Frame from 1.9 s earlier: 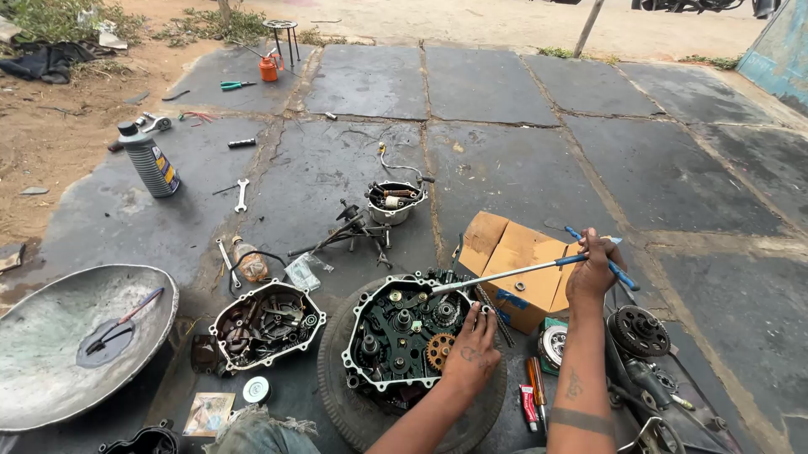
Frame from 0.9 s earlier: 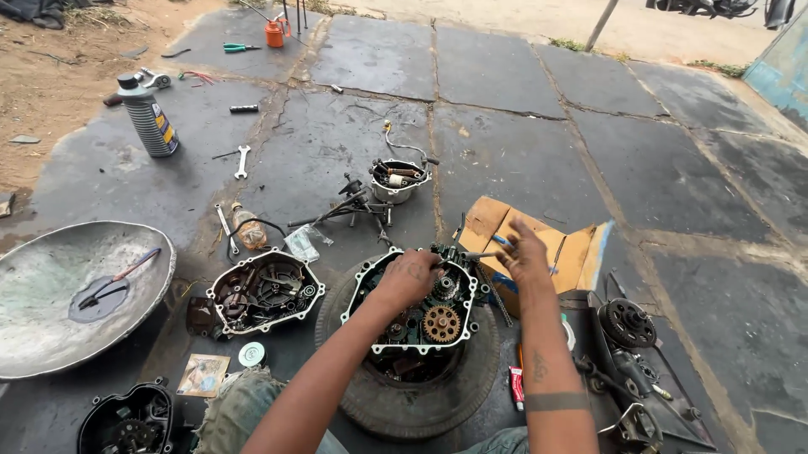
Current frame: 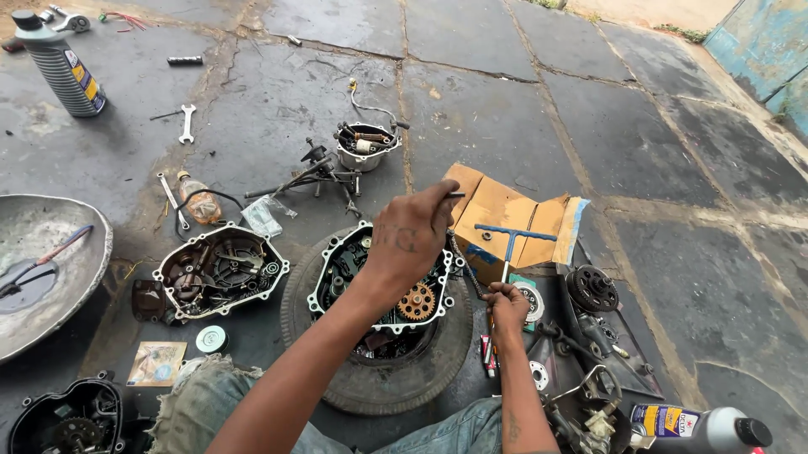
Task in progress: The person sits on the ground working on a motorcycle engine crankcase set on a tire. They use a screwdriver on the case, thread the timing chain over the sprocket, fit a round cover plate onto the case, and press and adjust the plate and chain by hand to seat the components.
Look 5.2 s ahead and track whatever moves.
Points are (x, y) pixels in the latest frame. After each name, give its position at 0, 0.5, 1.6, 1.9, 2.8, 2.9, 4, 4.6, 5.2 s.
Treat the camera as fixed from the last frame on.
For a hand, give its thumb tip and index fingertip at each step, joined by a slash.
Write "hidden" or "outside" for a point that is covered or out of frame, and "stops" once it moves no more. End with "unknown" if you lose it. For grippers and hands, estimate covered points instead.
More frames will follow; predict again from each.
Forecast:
blue T-handle socket wrench: (509, 256) (506, 257) (564, 332) (557, 303) stops
long dark bolt: (453, 195) (286, 254) (314, 265) (312, 268) (310, 253) (310, 256) (313, 241) (316, 237) hidden
timing chain: (472, 277) (472, 277) (472, 277) (471, 277) (456, 213) (462, 217) (478, 283) stops
left hand: (450, 196)/(452, 185) (269, 230)/(277, 225) (300, 238)/(306, 233) (302, 240)/(305, 235) (304, 231)/(306, 223) (304, 232)/(306, 224) (311, 237)/(314, 232) (314, 237)/(318, 232) (381, 298)/(390, 286)
right hand: (493, 295)/(491, 285) (501, 298)/(502, 285) (559, 348)/(564, 346) (490, 288)/(492, 291) (466, 180)/(471, 188) (472, 185)/(477, 192) (437, 213)/(444, 218) (439, 213)/(451, 214) (526, 448)/(535, 430)

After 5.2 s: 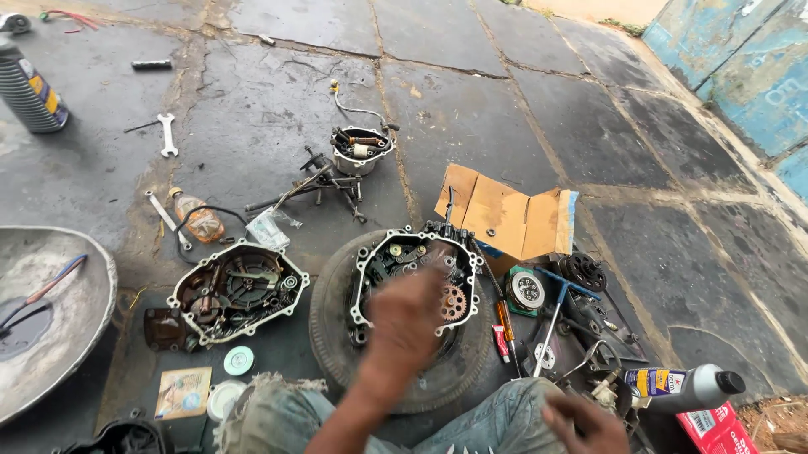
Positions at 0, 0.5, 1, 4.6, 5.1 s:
left hand: (433, 291)/(441, 279) outside outside unknown

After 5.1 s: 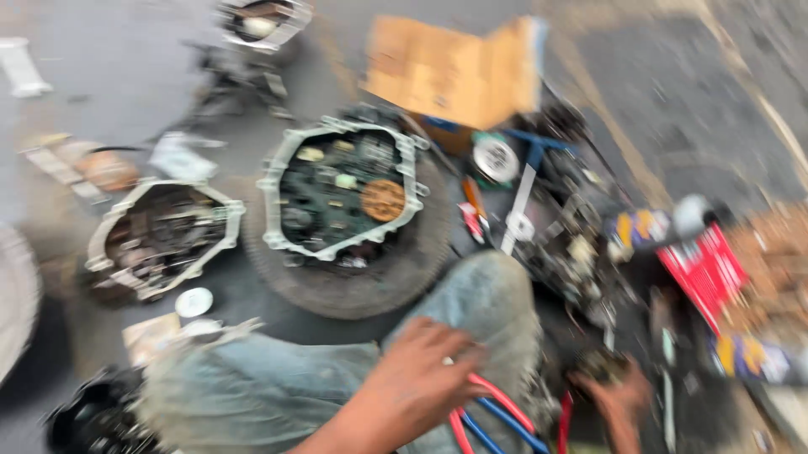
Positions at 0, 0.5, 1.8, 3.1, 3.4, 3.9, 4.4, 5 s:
timing chain: (432, 143) (432, 143) (432, 143) (432, 143) (432, 143) (432, 143) (408, 148) (405, 145)
round brass-coloured clutch basket: (601, 371) (548, 259) (305, 183) (325, 183) (328, 189) (330, 189) (322, 186) (318, 176)
left hand: (479, 402)/(469, 369) (444, 310)/(457, 206) (317, 226)/(285, 135) (326, 226)/(310, 135) (325, 228)/(315, 135) (338, 237)/(311, 136) (357, 231)/(296, 134) (330, 218)/(312, 131)
right hand: (576, 377)/(615, 357) (529, 315)/(560, 199) (324, 229)/(331, 133) (336, 234)/(346, 146) (337, 233)/(356, 153) (342, 231)/(364, 150) (420, 171)/(432, 148) (418, 167)/(426, 155)

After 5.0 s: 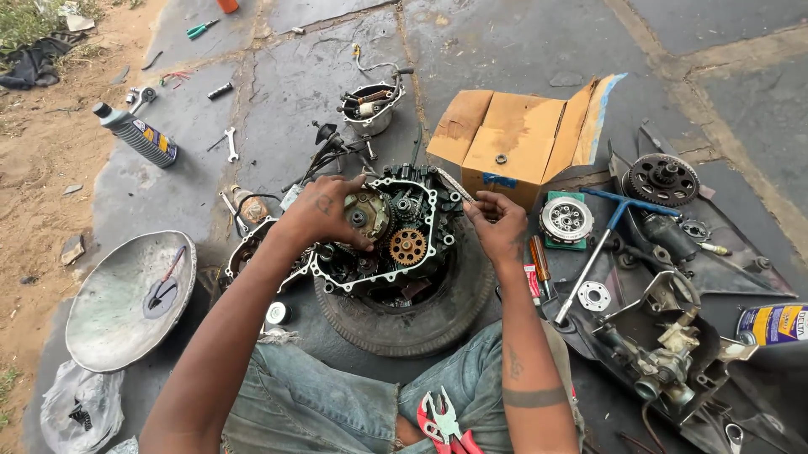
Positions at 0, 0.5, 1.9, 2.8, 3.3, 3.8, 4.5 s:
timing chain: (457, 187) (455, 185) (470, 187) (475, 151) (471, 152) (468, 148) (450, 131)
left hand: (367, 251)/(361, 181) (374, 256)/(353, 191) (380, 256)/(360, 177) (386, 251)/(361, 184) (368, 259)/(379, 185) (382, 250)/(375, 185) (398, 242)/(354, 174)
right hand: (467, 206)/(478, 195) (470, 205)/(480, 194) (492, 201)/(496, 201) (562, 123)/(545, 108) (560, 125)/(536, 115) (559, 121)/(540, 107) (456, 96)/(461, 69)

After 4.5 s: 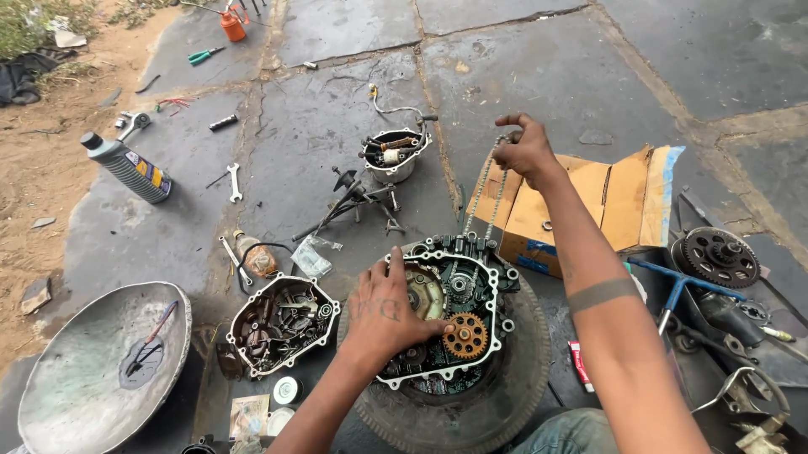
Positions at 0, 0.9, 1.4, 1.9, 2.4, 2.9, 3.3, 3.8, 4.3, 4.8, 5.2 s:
timing chain: (486, 189) (489, 194) (493, 196) (495, 196) (496, 192) (497, 196) (496, 196) (499, 196) (497, 193) (499, 194) (526, 200)
round brass-coloured clutch basket: (419, 298) (429, 301) (429, 311) (428, 305) (416, 311) (429, 311) (423, 306) (428, 312) (423, 301) (422, 308) (403, 302)
left hand: (447, 331)/(394, 245) (457, 355)/(397, 244) (420, 330)/(445, 277) (430, 346)/(404, 288) (448, 335)/(446, 227) (414, 353)/(429, 271) (428, 340)/(406, 287) (424, 297)/(430, 278) (438, 340)/(403, 275) (410, 317)/(440, 306) (401, 284)/(413, 255)
right hand: (497, 154)/(501, 124) (502, 152)/(525, 106) (503, 153)/(527, 110) (506, 152)/(529, 112) (508, 152)/(533, 110) (512, 152)/(534, 114) (511, 151)/(533, 114) (513, 150)/(535, 116) (516, 149)/(537, 114) (516, 150)/(540, 115) (557, 167)/(579, 134)

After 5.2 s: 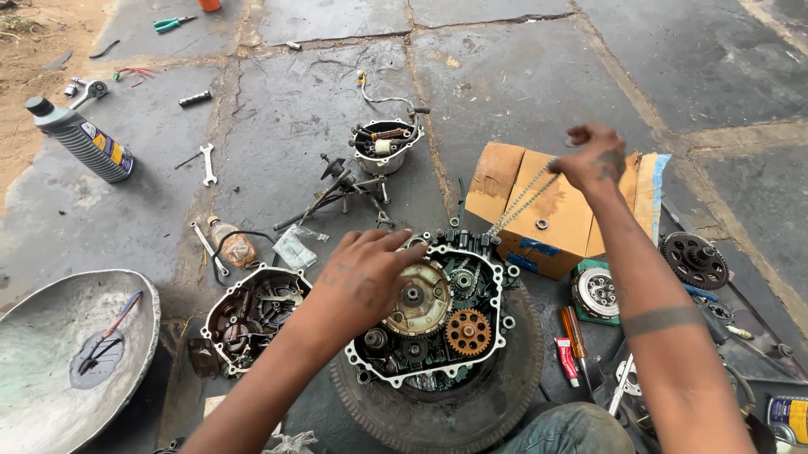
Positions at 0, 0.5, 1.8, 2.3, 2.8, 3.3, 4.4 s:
timing chain: (524, 199) (530, 267) (519, 275) (527, 278) stops
round silver clutch plate assembly: (600, 291) (600, 291) (600, 291) (600, 291) (600, 290) (601, 284) (593, 362)
left hand: (411, 276)/(424, 247) (406, 307)/(410, 285) (404, 278)/(403, 276) (407, 281)/(406, 281) (411, 287)/(414, 287) (417, 291)/(421, 292) (514, 359)/(499, 330)
right hand: (549, 170)/(571, 141) (569, 280)/(587, 268) (531, 288)/(541, 293) (548, 299)/(547, 303) (591, 312)/(604, 268) (593, 317)/(603, 257) (613, 413)/(571, 308)

